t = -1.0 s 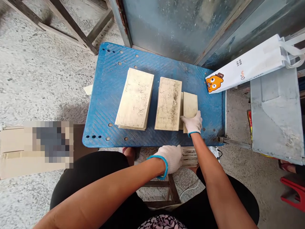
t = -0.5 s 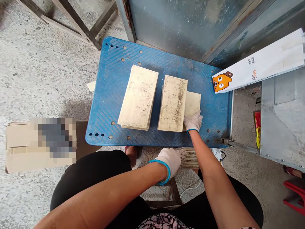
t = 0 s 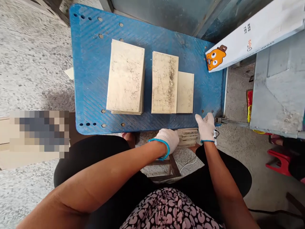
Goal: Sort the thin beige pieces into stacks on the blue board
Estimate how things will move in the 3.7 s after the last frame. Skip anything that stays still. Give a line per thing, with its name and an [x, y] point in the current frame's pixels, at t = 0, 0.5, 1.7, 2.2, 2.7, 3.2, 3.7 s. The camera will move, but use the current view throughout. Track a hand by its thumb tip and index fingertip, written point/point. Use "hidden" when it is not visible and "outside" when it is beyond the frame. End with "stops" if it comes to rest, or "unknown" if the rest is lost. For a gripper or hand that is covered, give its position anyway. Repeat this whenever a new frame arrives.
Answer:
thin beige rectangular piece: hidden hidden [203, 155] [200, 127] [197, 112] [189, 94] [186, 91]
left hand: [173, 140]/[173, 137] [178, 139]/[177, 136] [183, 162]/[185, 152] [195, 135]/[190, 140] [197, 117]/[190, 124] [175, 137]/[175, 131] [175, 136]/[174, 134]
right hand: [196, 116]/[208, 113] [176, 147]/[197, 139] [198, 158]/[223, 144] unknown

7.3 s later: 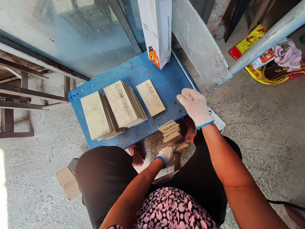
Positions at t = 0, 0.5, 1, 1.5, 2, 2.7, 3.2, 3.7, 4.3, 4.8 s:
thin beige rectangular piece: [179, 148] [164, 136] [142, 115] [132, 109] [123, 116] [138, 99] [136, 97] stops
left hand: [176, 154]/[176, 151] [157, 142]/[150, 146] [125, 108]/[128, 121] [123, 104]/[132, 112] [115, 106]/[124, 117] [101, 106]/[107, 111] [102, 108]/[108, 114] [105, 108]/[110, 114] [120, 113]/[126, 116] [129, 116]/[134, 117]
right hand: [178, 96]/[181, 98] [171, 105]/[174, 104] [149, 107]/[155, 103] [140, 127]/[147, 95] [135, 131]/[138, 102] [145, 104]/[159, 84] [142, 103]/[154, 85] [145, 91]/[155, 81] [166, 143]/[179, 123] [167, 141]/[180, 125]

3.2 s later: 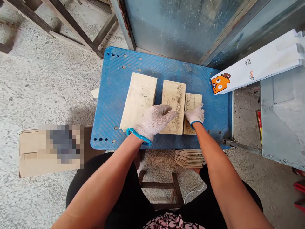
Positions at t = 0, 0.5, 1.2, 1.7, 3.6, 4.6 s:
thin beige rectangular piece: hidden hidden hidden hidden [217, 165] [196, 117]
left hand: [177, 113]/[171, 119] [181, 115]/[175, 121] [195, 132]/[189, 133] [197, 138]/[192, 136] [203, 139]/[196, 147] [186, 164]/[183, 156]
right hand: [182, 113]/[203, 105] [196, 107]/[208, 104] [186, 169]/[207, 156] [183, 164]/[204, 156] unknown

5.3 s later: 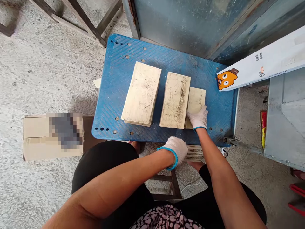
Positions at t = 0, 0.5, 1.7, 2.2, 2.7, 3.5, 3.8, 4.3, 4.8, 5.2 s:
thin beige rectangular piece: hidden hidden [195, 167] [224, 162] [204, 136] [201, 110] [198, 106] stops
left hand: [182, 152]/[181, 149] [182, 153]/[182, 149] [185, 157]/[186, 152] [205, 168]/[200, 166] [202, 147]/[196, 149] [183, 159]/[180, 153] [177, 157]/[178, 153] [178, 157]/[178, 154] [181, 158]/[181, 154] [183, 158]/[182, 154]
right hand: [187, 112]/[205, 105] [205, 139]/[219, 137] [191, 166]/[213, 161] [225, 171]/[257, 162] [185, 152]/[212, 139] [190, 118]/[208, 110] [186, 114]/[206, 106] [195, 111]/[212, 104] [191, 157]/[210, 156] [182, 155]/[205, 153]

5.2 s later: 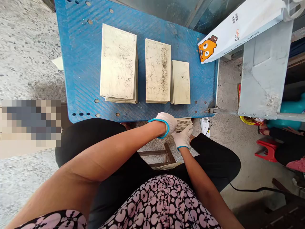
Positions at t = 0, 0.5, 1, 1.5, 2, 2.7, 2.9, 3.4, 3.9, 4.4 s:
thin beige rectangular piece: hidden hidden [195, 139] [186, 120] [186, 107] [182, 82] [181, 82] [182, 83] [181, 81] [181, 80]
left hand: [172, 128]/[171, 126] [171, 129]/[171, 126] [179, 143]/[179, 136] [187, 123]/[183, 126] [189, 105]/[182, 108] [172, 128]/[171, 119] [172, 127]/[171, 118] [172, 128]/[171, 120] [173, 128]/[172, 123] [172, 129]/[172, 124]
right hand: [171, 130]/[192, 125] [174, 130]/[191, 125] [188, 140]/[206, 132] [177, 136]/[200, 124] [178, 115]/[193, 105] [174, 90]/[190, 80] [173, 90]/[190, 81] [178, 89]/[196, 85] [172, 96]/[191, 86] [170, 96]/[190, 87]

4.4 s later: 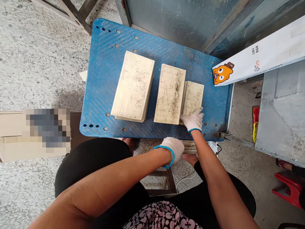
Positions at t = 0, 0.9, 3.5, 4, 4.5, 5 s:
thin beige rectangular piece: hidden hidden [200, 115] [196, 102] stops
left hand: [178, 156]/[178, 148] [178, 153]/[179, 148] [195, 143]/[184, 138] [175, 152]/[173, 145] [173, 150]/[173, 146] [180, 155]/[178, 148]
right hand: [179, 116]/[201, 108] [190, 143]/[208, 138] [189, 126]/[206, 117] [184, 110]/[203, 103] [190, 107]/[209, 102] [184, 151]/[203, 147]

